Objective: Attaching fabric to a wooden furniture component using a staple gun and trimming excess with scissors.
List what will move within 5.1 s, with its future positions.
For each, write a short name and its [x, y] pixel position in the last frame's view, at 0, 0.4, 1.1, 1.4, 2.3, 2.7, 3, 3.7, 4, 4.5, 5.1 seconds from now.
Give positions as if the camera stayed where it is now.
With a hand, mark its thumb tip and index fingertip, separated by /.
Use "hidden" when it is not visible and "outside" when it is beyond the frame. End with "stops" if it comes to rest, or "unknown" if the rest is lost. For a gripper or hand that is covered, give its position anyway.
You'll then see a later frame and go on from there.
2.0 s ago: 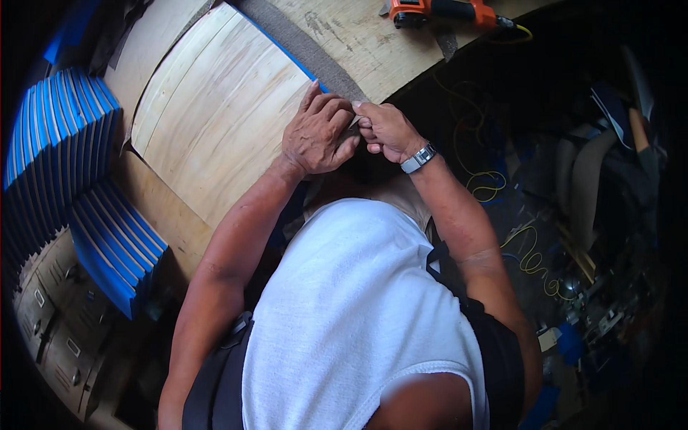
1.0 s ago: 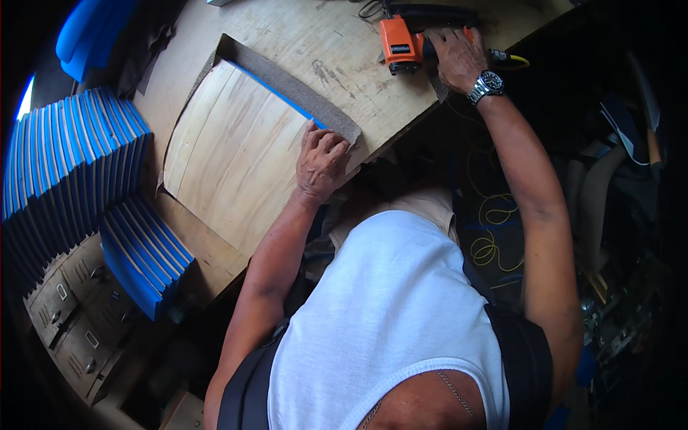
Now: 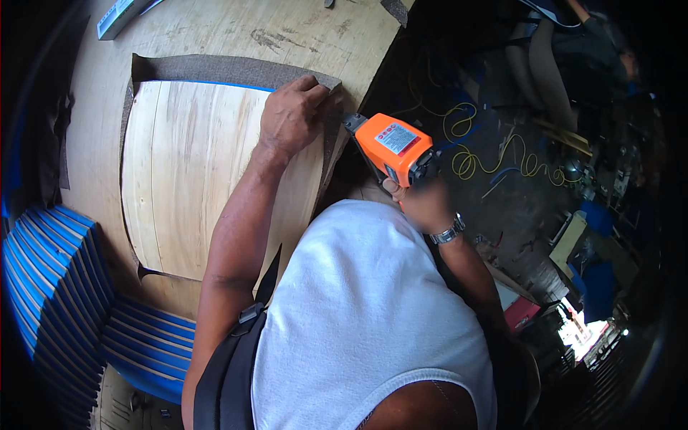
plywood seat panel with brown fabric cover: [210, 172] [210, 173] [208, 177] [205, 178] [212, 217] [209, 220] [210, 227] [188, 197] [186, 189] [189, 192] [221, 139]
orange pneumatic staple gun: [396, 148] [389, 147] [403, 151] [455, 93] outside outside stops
left hand: [334, 100]/[322, 102] [336, 95]/[322, 98] [331, 79]/[316, 87] [345, 95]/[324, 90] [308, 233]/[315, 240] [292, 230]/[290, 240] [311, 212]/[308, 217] [298, 112]/[248, 121] [277, 150]/[255, 166] [275, 153]/[261, 163] [328, 167]/[323, 172]
right hand: [382, 186]/[389, 164] [367, 182]/[380, 168] [396, 184]/[398, 170] [456, 127]/[454, 89] outside outside outside outside outside [237, 62]/[225, 50] [367, 48]/[366, 40]

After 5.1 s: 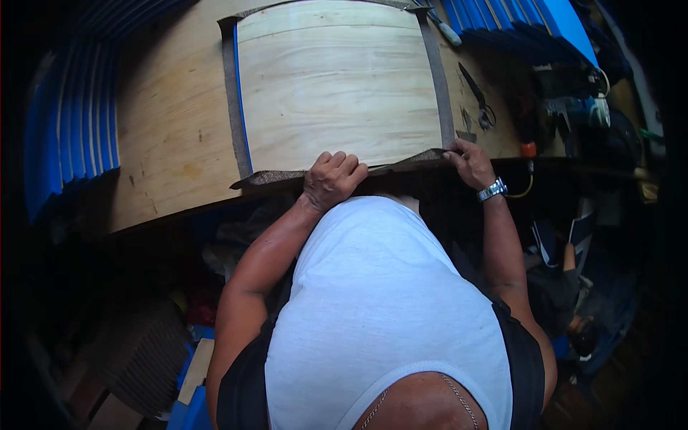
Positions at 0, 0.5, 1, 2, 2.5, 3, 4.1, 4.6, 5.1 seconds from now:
plywood seat panel with brown fabric cover: [335, 86] [350, 94] [343, 94] [352, 97] [345, 93] [377, 86] [372, 81] [364, 96] [369, 93]
orange pneumatic staple gun: [526, 124] [526, 124] [526, 124] [526, 124] [526, 124] hidden [536, 129] [469, 207] [451, 192]
left hand: [356, 177]/[354, 175] [380, 172]/[373, 169] [383, 177]/[376, 175] [394, 169]/[377, 164] [393, 172]/[377, 171] [385, 156]/[371, 160] [403, 154]/[385, 157] stops
right hand: [448, 153]/[450, 151] [379, 126]/[378, 96] [386, 131]/[373, 105] [386, 122]/[372, 94] [384, 136]/[372, 102] [516, 144]/[529, 141] [524, 138]/[528, 143] [448, 223]/[449, 221] [433, 208]/[437, 204]

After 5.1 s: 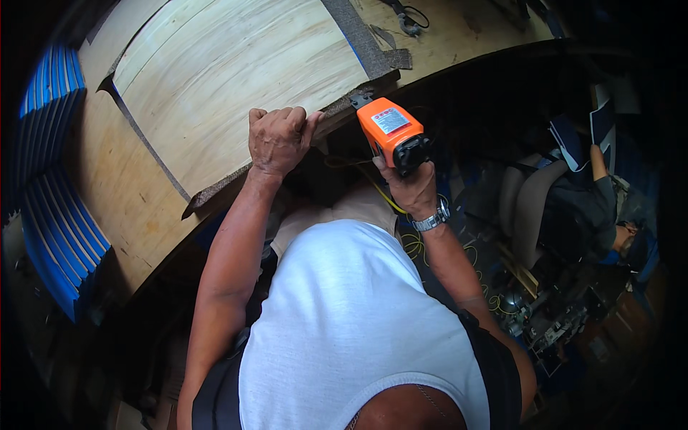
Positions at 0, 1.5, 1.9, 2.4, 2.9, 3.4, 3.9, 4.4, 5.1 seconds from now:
plywood seat panel with brown fabric cover: [237, 77] [227, 77] [226, 88] [223, 87] [225, 88] [219, 99] [220, 99] [222, 102] [217, 99]
orange pneumatic staple gun: [391, 133] [363, 145] [344, 155] [331, 160] [320, 168] [301, 176] [310, 179] [280, 190] [275, 201]
left hand: [317, 114]/[296, 129] [296, 135]/[280, 138] [295, 128]/[280, 124] [284, 153]/[263, 154] [275, 144]/[259, 146] [274, 151]/[253, 158] [258, 158]/[241, 169] [255, 151]/[240, 158] [240, 166]/[224, 175]
right hand: [374, 163]/[385, 152] [351, 172]/[361, 162] [335, 178]/[347, 168] [327, 180]/[338, 174] [318, 192]/[327, 180] [302, 196]/[311, 183] [307, 200]/[313, 190] [286, 208]/[296, 199] [283, 216]/[291, 206]

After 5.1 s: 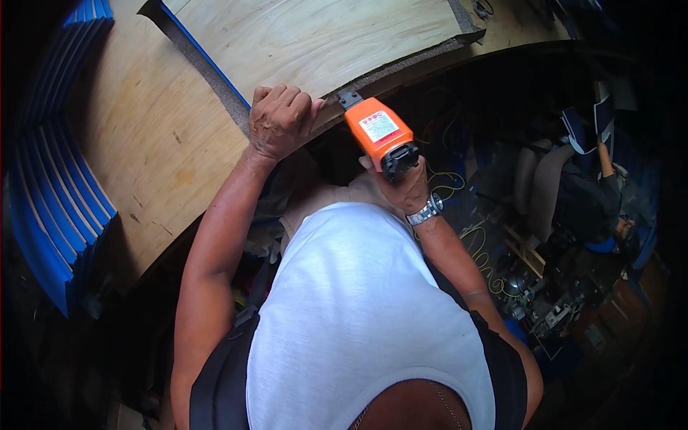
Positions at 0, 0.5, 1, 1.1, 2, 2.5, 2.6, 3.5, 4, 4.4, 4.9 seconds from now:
plywood seat panel with brown fabric cover: [310, 24] [310, 21] [313, 23] [314, 24] outside outside outside [209, 72] [213, 70] [225, 21] [238, 10]
orange pneumatic staple gun: [380, 133] [371, 128] [360, 129] [357, 132] [314, 150] [466, 165] [483, 177] [518, 40] [488, 4] [497, 5] [498, 1]
left hand: [321, 100]/[301, 108] [309, 106]/[298, 99] [300, 108]/[291, 104] [298, 105]/[290, 101] [267, 84]/[286, 78] [390, 43]/[373, 24] [447, 51]/[433, 25] [154, 225]/[156, 229] [211, 159]/[185, 171] [185, 82]/[164, 84] [321, 73]/[306, 57]
right hand: [366, 160]/[374, 150] [358, 158]/[364, 149] [348, 159]/[357, 150] [346, 165]/[354, 156] [332, 174]/[339, 147] [453, 183]/[463, 182] [468, 186]/[469, 194] [526, 64]/[529, 44] [497, 26]/[500, 1] [508, 27]/[510, 3] [506, 20]/outside

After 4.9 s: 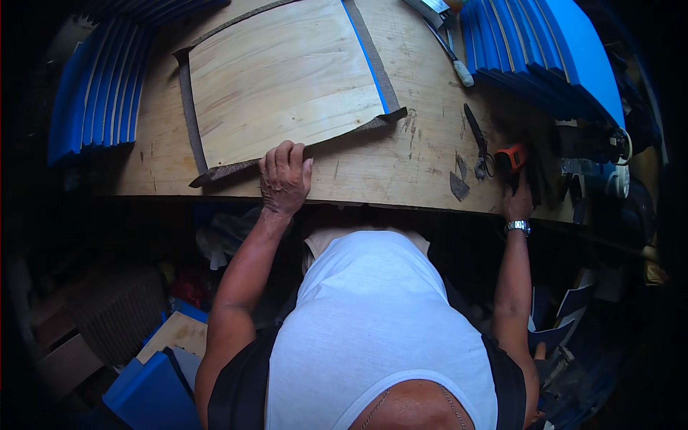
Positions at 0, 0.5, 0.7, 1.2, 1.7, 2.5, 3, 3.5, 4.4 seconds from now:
plywood seat panel with brown fabric cover: [285, 81] [292, 95] [291, 102] [291, 109] [285, 114] [289, 126] [286, 117] [288, 111] [309, 111]
orange pneumatic staple gun: [512, 167] [514, 173] [514, 173] [514, 173] [514, 173] [514, 173] [514, 173] [514, 173] [504, 215]
left hand: [308, 161]/[302, 145] [303, 178]/[304, 176] [309, 185]/[309, 183] [335, 194]/[332, 183] [325, 204]/[320, 195] [346, 183]/[331, 182] [354, 194]/[338, 193] [338, 186]/[323, 187] [339, 169]/[326, 167]
right hand: [508, 187]/[523, 167] [408, 167]/[406, 150] [366, 169]/[361, 160] [366, 181]/[361, 173] [316, 145]/[302, 118] [316, 129]/[296, 106] [339, 147]/[315, 126] [397, 130]/[401, 105] [475, 227]/[482, 221]

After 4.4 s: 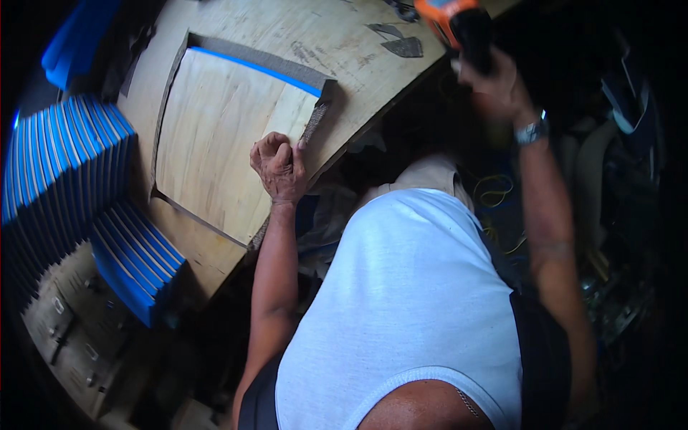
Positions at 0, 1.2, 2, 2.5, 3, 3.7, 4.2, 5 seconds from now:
plywood seat panel with brown fabric cover: [231, 138] [236, 157] [235, 158] [230, 158] [230, 160] [230, 162] [229, 163] [225, 165]
orange pneumatic staple gun: [460, 27] [347, 145] [330, 143] [331, 138] [332, 147] [317, 172] [312, 168] [305, 176]
left hand: [299, 143]/[291, 152] [305, 136]/[299, 140] [307, 172]/[294, 179] [298, 164]/[290, 173] [292, 154]/[283, 152] [291, 152]/[281, 149] [299, 191]/[283, 189] [290, 180]/[281, 190]
right hand: [455, 68]/[458, 55] [365, 166]/[364, 160] [352, 168]/[359, 158] [348, 168]/[353, 156] [351, 168]/[349, 151] [335, 189]/[338, 174] [329, 189]/[339, 175] [324, 191]/[331, 183]

